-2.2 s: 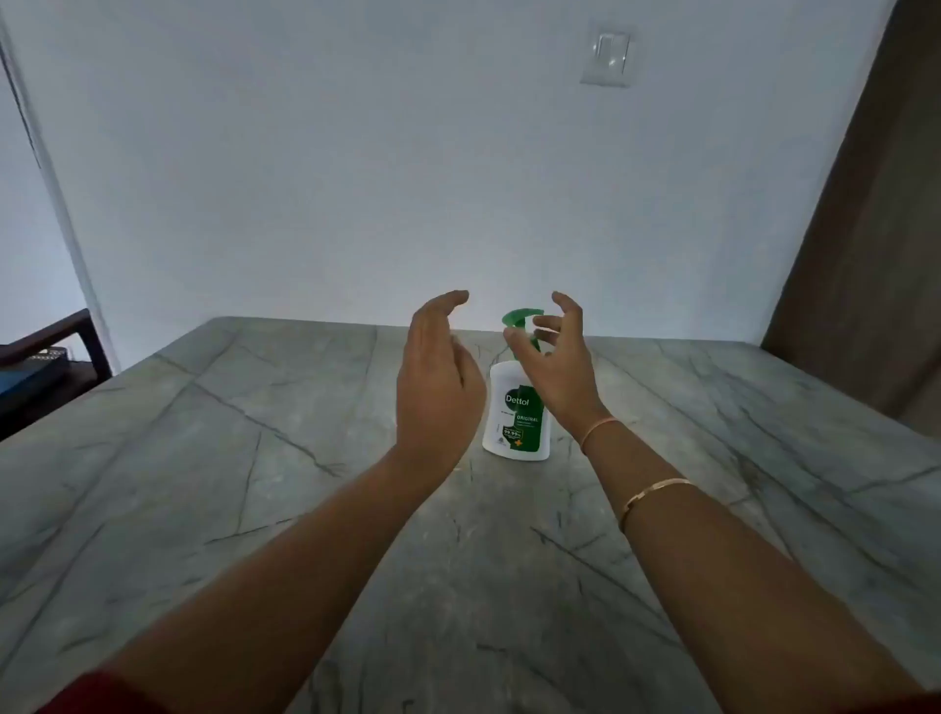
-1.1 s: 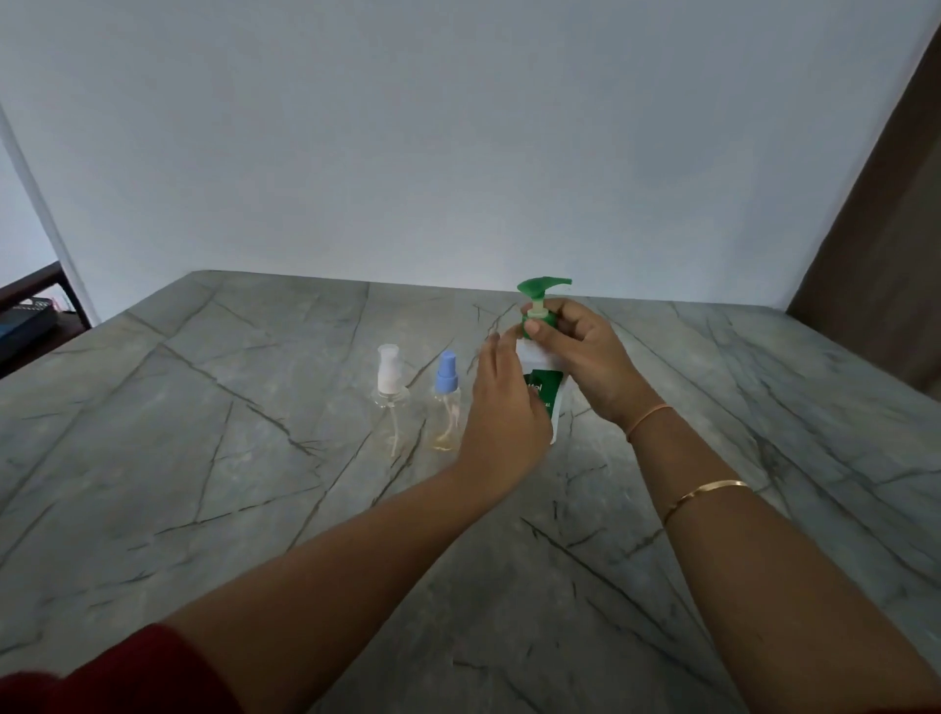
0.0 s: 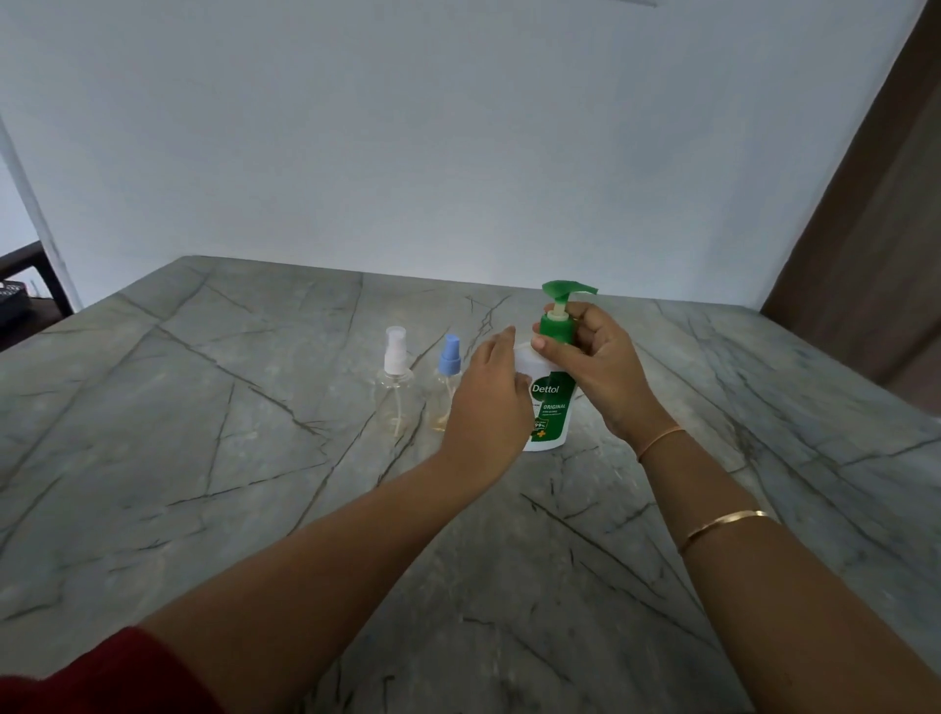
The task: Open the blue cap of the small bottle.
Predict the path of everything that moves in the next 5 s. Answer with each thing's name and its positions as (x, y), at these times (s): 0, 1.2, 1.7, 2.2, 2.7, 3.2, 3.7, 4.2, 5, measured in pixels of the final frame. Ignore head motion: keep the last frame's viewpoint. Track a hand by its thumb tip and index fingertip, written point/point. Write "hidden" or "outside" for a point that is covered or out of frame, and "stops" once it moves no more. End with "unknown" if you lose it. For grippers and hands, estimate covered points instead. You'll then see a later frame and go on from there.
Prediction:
small clear plastic bottle: (443, 402) (448, 407) (447, 419) (446, 427) (447, 425) stops
blue spray cap with dip tube: (448, 356) (446, 361) (456, 370) (458, 380) (455, 377) (458, 372) (459, 369) (456, 374) (477, 345)
left hand: (520, 366)/(508, 320) (467, 397)/(443, 347) (470, 407)/(444, 357) (473, 418)/(452, 381) (471, 417)/(445, 378) (470, 417)/(445, 380) (472, 417)/(446, 382) (476, 421)/(445, 377) (475, 420)/(451, 388)
right hand: (534, 341)/(545, 313) (439, 363)/(442, 354) (439, 373)/(443, 359) (442, 389)/(446, 371) (441, 376)/(453, 326) (436, 379)/(439, 333) (428, 373)/(455, 370) (437, 388)/(440, 367) (468, 357)/(460, 344)

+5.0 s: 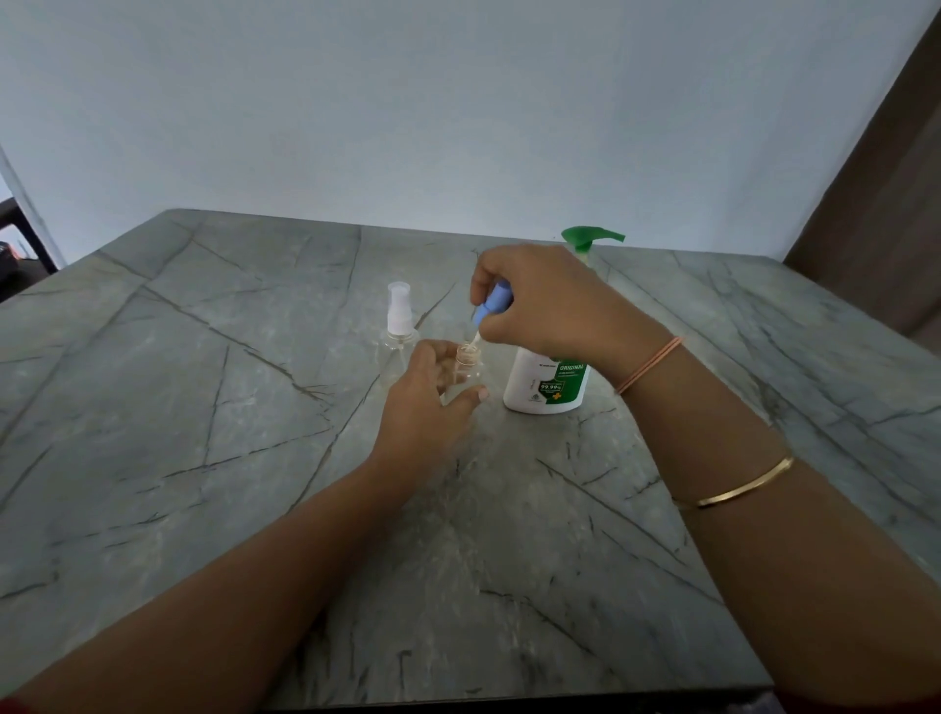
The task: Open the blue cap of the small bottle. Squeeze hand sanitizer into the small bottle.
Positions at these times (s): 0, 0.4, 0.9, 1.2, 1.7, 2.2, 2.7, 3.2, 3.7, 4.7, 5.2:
white Dettol bottle with green pump: (551, 369) (551, 369) (551, 369) (551, 369) (571, 325) (563, 328) (559, 332) stops
small clear plastic bottle: (463, 386) (461, 384) (460, 382) (460, 382) (461, 382) (462, 383) (462, 382) (462, 383) (470, 359) (515, 262) (512, 267)
blue spray cap with dip tube: (496, 302) (607, 366) (572, 430) (575, 447) stops
left hand: (488, 384)/(461, 349) (484, 380)/(461, 348) (484, 388)/(460, 340) (483, 391)/(460, 339) (484, 390)/(458, 335) (486, 388)/(458, 334) (483, 388)/(456, 333) (482, 388)/(454, 334) (492, 364)/(470, 323) (544, 275)/(528, 221) (516, 294)/(512, 245)
right hand: (481, 315)/(471, 301) (597, 362)/(596, 356) (568, 423)/(576, 405) (595, 334)/(620, 317) (569, 269)/(589, 202) (557, 285)/(583, 227) (535, 277)/(597, 219) (524, 275)/(599, 221) (617, 145)/(586, 201) (536, 226)/(539, 247) (539, 239)/(543, 260)

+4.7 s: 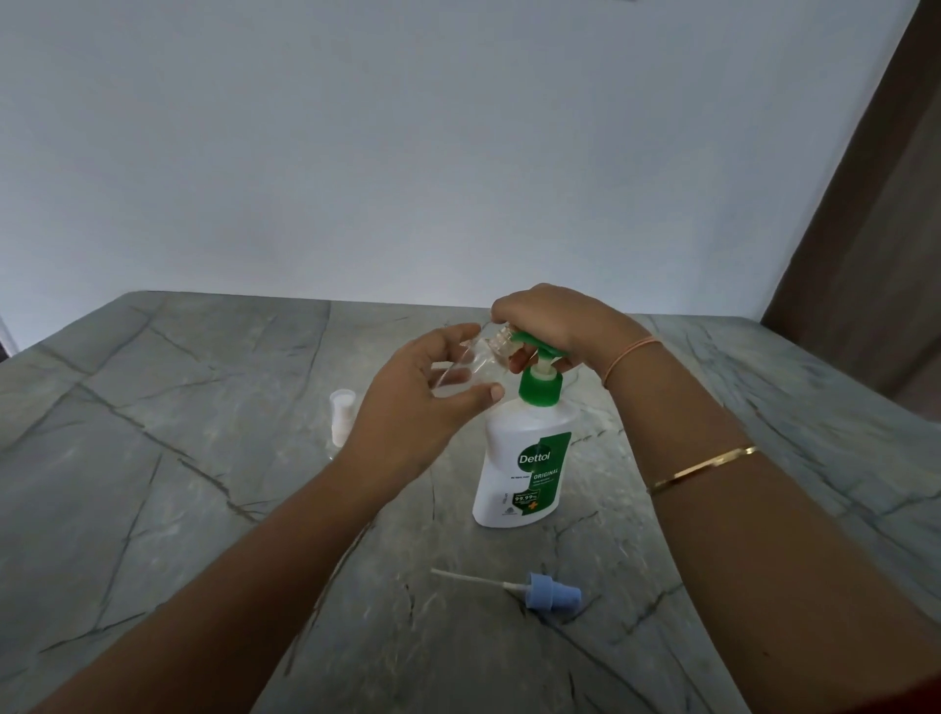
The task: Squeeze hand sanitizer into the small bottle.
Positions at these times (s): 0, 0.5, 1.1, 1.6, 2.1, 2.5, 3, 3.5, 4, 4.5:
left hand: (500, 382)/(482, 321) (471, 402)/(463, 349) (471, 396)/(468, 339) (478, 399)/(468, 344) (474, 403)/(466, 346) (478, 397)/(470, 340) (475, 400)/(469, 339) (470, 400)/(468, 337) (473, 393)/(470, 332) (471, 393)/(457, 342)
right hand: (494, 320)/(499, 341) (498, 333)/(503, 356) (497, 332)/(499, 362) (499, 322)/(501, 344) (494, 344)/(493, 377) (499, 326)/(501, 348) (506, 334)/(503, 354) (507, 330)/(505, 358) (508, 308)/(520, 331) (505, 332)/(513, 346)

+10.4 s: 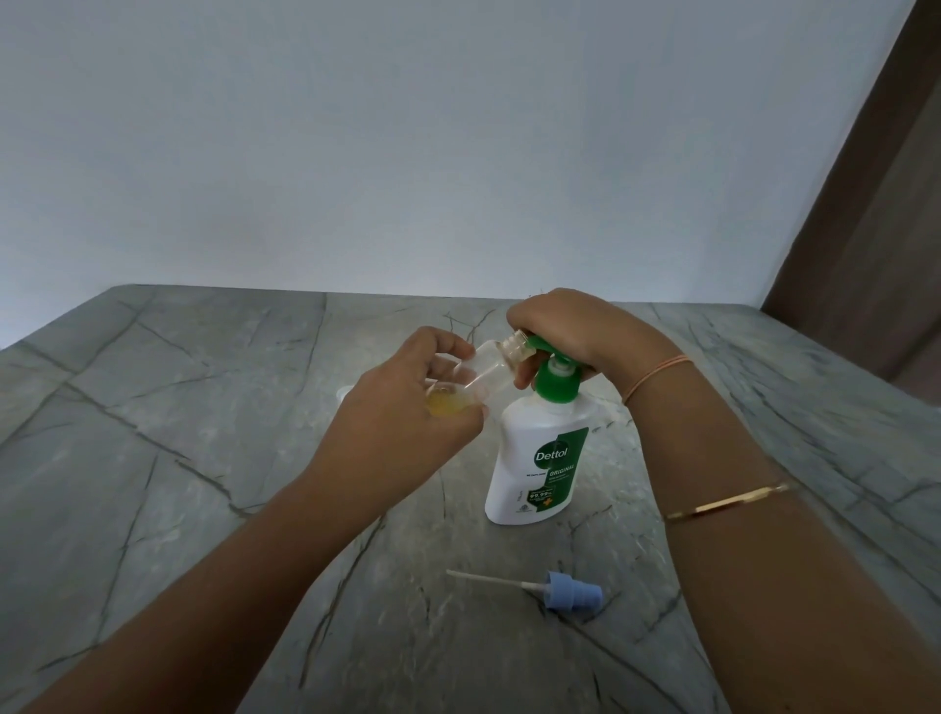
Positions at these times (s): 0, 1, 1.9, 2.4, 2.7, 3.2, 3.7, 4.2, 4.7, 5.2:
right hand: (517, 327)/(514, 361) (520, 319)/(523, 340) (521, 313)/(530, 334) (512, 332)/(515, 360) (511, 310)/(514, 336) (513, 331)/(511, 356) (510, 313)/(509, 338) (501, 341)/(505, 355) (498, 324)/(513, 344) (505, 335)/(513, 360)

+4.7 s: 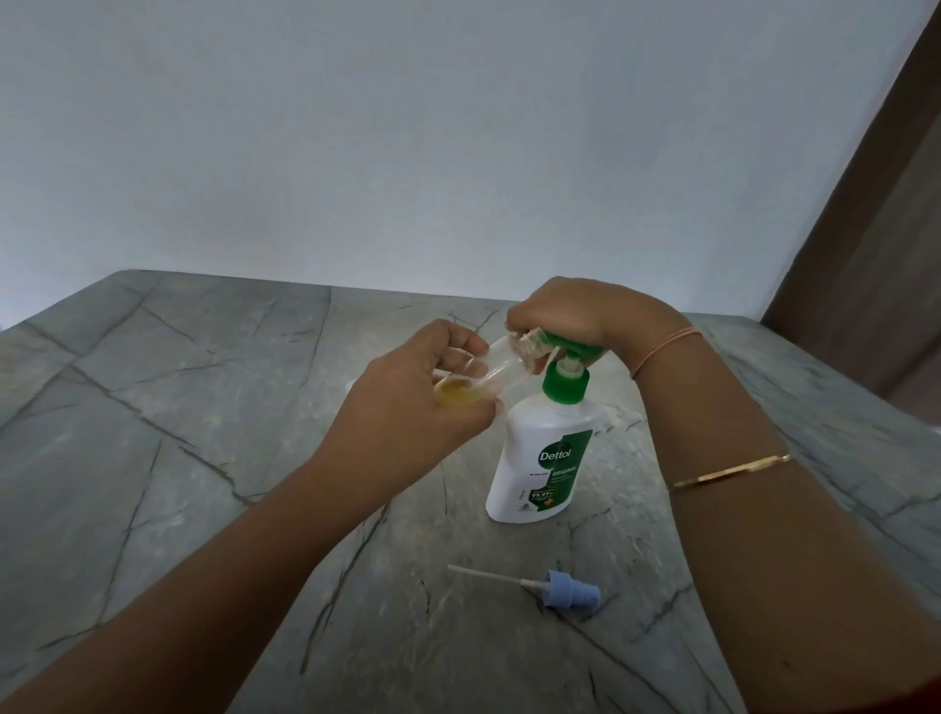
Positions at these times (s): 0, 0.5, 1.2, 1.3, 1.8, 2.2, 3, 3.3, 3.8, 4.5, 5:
right hand: (507, 325)/(522, 344) (513, 335)/(520, 361) (511, 326)/(520, 352) (512, 327)/(521, 353) (515, 310)/(527, 353) (517, 331)/(520, 360) (517, 328)/(521, 361) (518, 319)/(522, 350) (519, 331)/(523, 365) (519, 323)/(521, 353) (516, 319)/(525, 347)

